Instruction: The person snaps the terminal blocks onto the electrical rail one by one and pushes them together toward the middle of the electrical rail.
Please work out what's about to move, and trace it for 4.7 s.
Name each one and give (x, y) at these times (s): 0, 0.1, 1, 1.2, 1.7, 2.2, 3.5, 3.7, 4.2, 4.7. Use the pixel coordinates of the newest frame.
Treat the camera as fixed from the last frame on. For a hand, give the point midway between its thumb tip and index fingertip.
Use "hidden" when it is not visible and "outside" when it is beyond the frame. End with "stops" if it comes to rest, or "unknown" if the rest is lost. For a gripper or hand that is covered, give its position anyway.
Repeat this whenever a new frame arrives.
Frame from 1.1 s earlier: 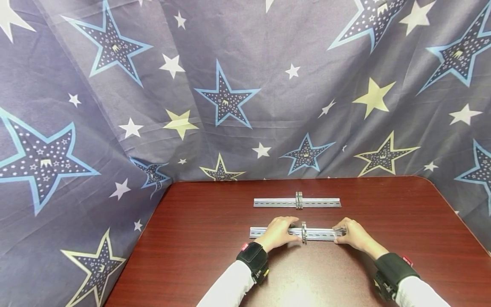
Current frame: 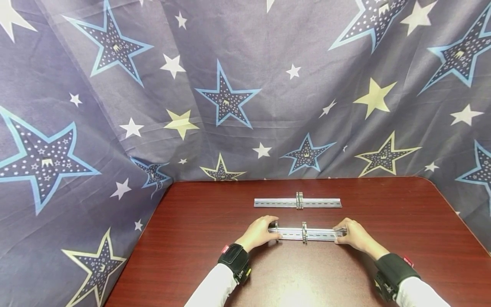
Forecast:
thin grey terminal block: (276, 231) (276, 231) (278, 232) (280, 232) (286, 232) (294, 233) (301, 232) stops
left hand: (270, 226) (270, 226) (271, 229) (272, 229) (278, 229) (287, 229) (294, 229) (294, 229) (285, 228) (264, 231)

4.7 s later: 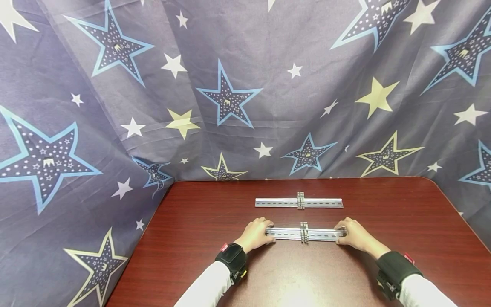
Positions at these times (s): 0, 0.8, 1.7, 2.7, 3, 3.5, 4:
slotted metal DIN rail with terminal blocks: (299, 234) (299, 234) (299, 226) (299, 219) stops
thin grey terminal block: (302, 232) (302, 232) (301, 224) (300, 218) stops
left hand: (265, 231) (260, 233) (260, 226) (260, 220) (260, 219) (260, 218) (264, 214)
right hand: (325, 235) (323, 236) (321, 228) (319, 220) (319, 220) stops

